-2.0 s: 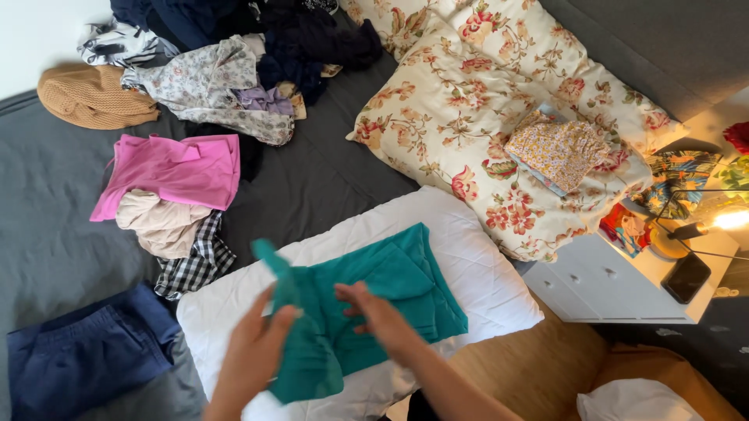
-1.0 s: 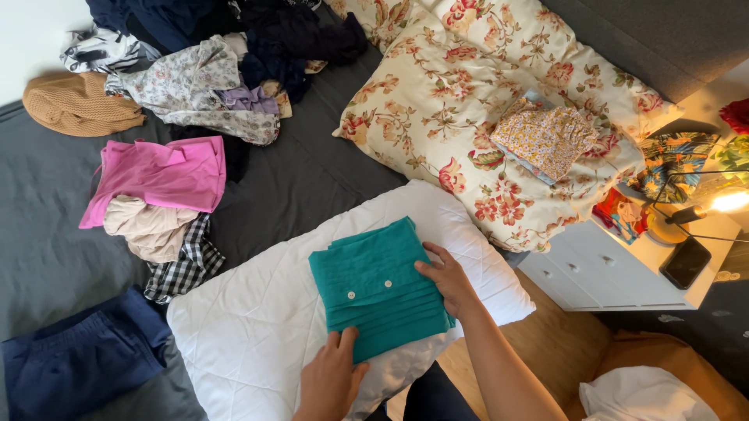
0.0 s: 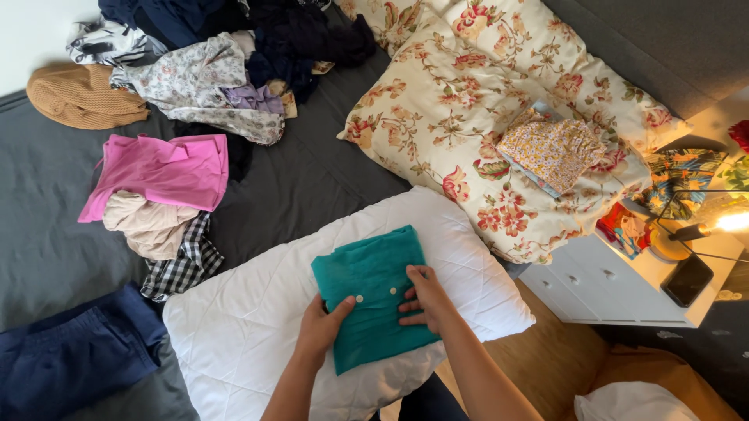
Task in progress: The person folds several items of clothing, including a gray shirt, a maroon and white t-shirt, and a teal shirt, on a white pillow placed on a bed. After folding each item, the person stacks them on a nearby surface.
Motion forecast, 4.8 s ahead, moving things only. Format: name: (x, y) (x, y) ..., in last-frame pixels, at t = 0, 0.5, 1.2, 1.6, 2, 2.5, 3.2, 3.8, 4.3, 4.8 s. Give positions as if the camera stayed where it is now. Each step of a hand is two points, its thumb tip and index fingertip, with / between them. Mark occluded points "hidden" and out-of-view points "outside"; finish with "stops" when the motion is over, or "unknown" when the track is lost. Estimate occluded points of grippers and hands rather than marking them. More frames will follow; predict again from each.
teal buttoned shirt: (374, 298) (380, 257) (377, 294) (374, 297) (376, 296) (376, 296) (383, 297) (467, 313) outside outside
left hand: (351, 297)/(343, 290) (404, 317)/(425, 288) (342, 315)/(329, 299) (336, 318)/(322, 326) (331, 315)/(323, 327) (337, 321)/(317, 322) (345, 311)/(339, 314) (431, 296)/(426, 282) outside outside
right hand: (406, 267)/(410, 270) (430, 251)/(407, 259) (424, 297)/(435, 298) (423, 299)/(433, 301) (431, 292)/(426, 306) (428, 297)/(435, 304) (421, 281)/(413, 289) (502, 313)/(482, 300) outside outside

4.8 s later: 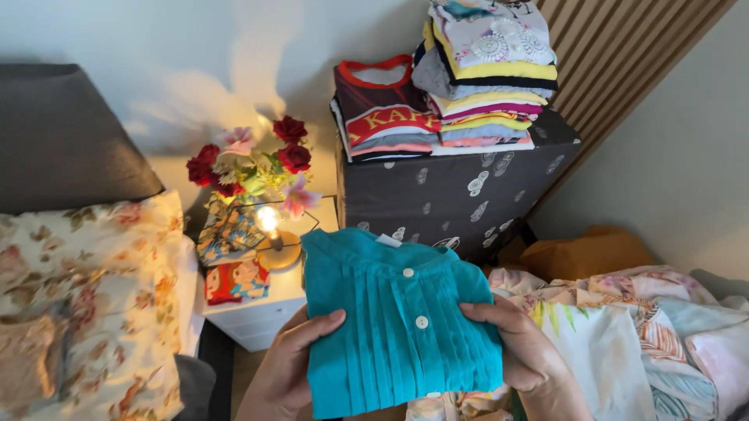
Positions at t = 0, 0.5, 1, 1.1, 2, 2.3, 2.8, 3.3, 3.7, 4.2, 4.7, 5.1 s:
teal buttoned shirt: (401, 325) (477, 160) (509, 29) (502, 33) (500, 41) (490, 34) (478, 46) (513, 30) hidden hidden hidden hidden
left hand: (339, 313)/(352, 295) (420, 153)/(435, 138) (460, 16)/(469, 23) (459, 25)/(470, 37) (462, 46)/(420, 12) (481, 55)/(472, 35) (478, 68)/(459, 58) (388, 147)/(376, 126) (305, 344)/(285, 325) outside outside outside
right hand: (466, 305)/(440, 293) (537, 171)/(512, 148) (565, 31)/(540, 33) (547, 37)/(525, 46) (530, 66)/(550, 38) (501, 64)/(496, 42) (496, 63)/(487, 48) (413, 142)/(400, 115) (330, 289)/(321, 282) (325, 413)/(314, 406) outside outside

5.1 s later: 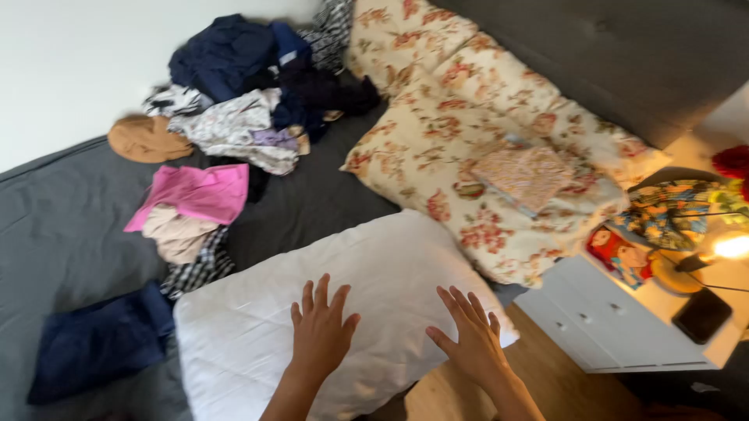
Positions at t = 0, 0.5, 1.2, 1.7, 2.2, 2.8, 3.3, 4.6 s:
gray floral blouse: (232, 126) (232, 126) (232, 126) (232, 126) (232, 126) (232, 126) (239, 132) (267, 160)
pink top: (199, 193) (199, 193) (199, 193) (216, 200) (230, 205) (211, 186) (206, 192) (266, 224)
beige garment: (177, 233) (177, 233) (177, 233) (208, 229) (234, 229) (223, 188) (219, 179) (203, 187)
black and white checkered garment: (199, 268) (199, 268) (199, 268) (251, 251) (274, 249) (245, 219) (232, 208) (188, 225)
lavender shirt: (273, 138) (273, 138) (273, 138) (273, 138) (273, 138) (273, 138) (272, 150) (311, 177)
left hand: (357, 319)/(348, 286) (247, 307)/(227, 285) (224, 242)/(178, 215) (239, 239)/(234, 226) (290, 227)/(248, 215) (280, 186)/(246, 165) (280, 173)/(250, 154) (255, 182)/(246, 175)
right hand: (429, 331)/(441, 287) (296, 306)/(304, 270) (261, 287)/(276, 243) (268, 253)/(295, 216) (280, 208)/(300, 173) (272, 179)/(277, 139) (275, 169)/(279, 136) (321, 179)/(312, 159)

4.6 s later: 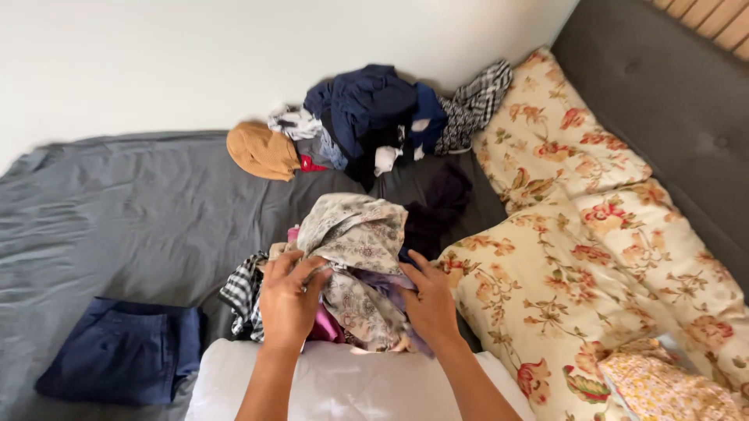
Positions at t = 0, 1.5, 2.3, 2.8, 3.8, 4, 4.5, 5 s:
gray floral blouse: (355, 257) outside outside outside outside outside outside outside
pink top: (322, 325) (258, 353) stops
beige garment: (279, 253) (245, 330) stops
black and white checkered garment: (246, 292) (200, 357) stops
lavender shirt: (392, 292) outside stops
dark purple garment: (439, 208) (374, 306) stops
left hand: (332, 278)/(326, 266) outside outside outside outside outside outside/(257, 385) outside
right hand: (400, 288)/(400, 262) outside/(515, 400) outside outside outside outside outside outside

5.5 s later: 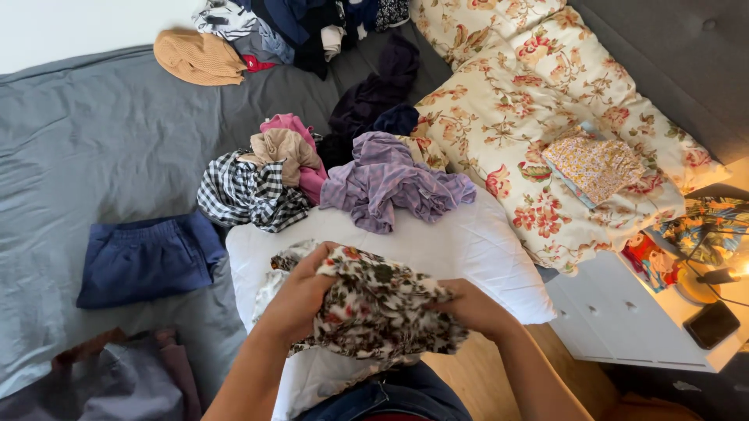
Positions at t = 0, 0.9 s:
gray floral blouse: (369, 304) (379, 333)
left hand: (337, 278)/(340, 250) (359, 335)/(369, 332)
right hand: (429, 313)/(418, 290) (416, 359)/(398, 337)

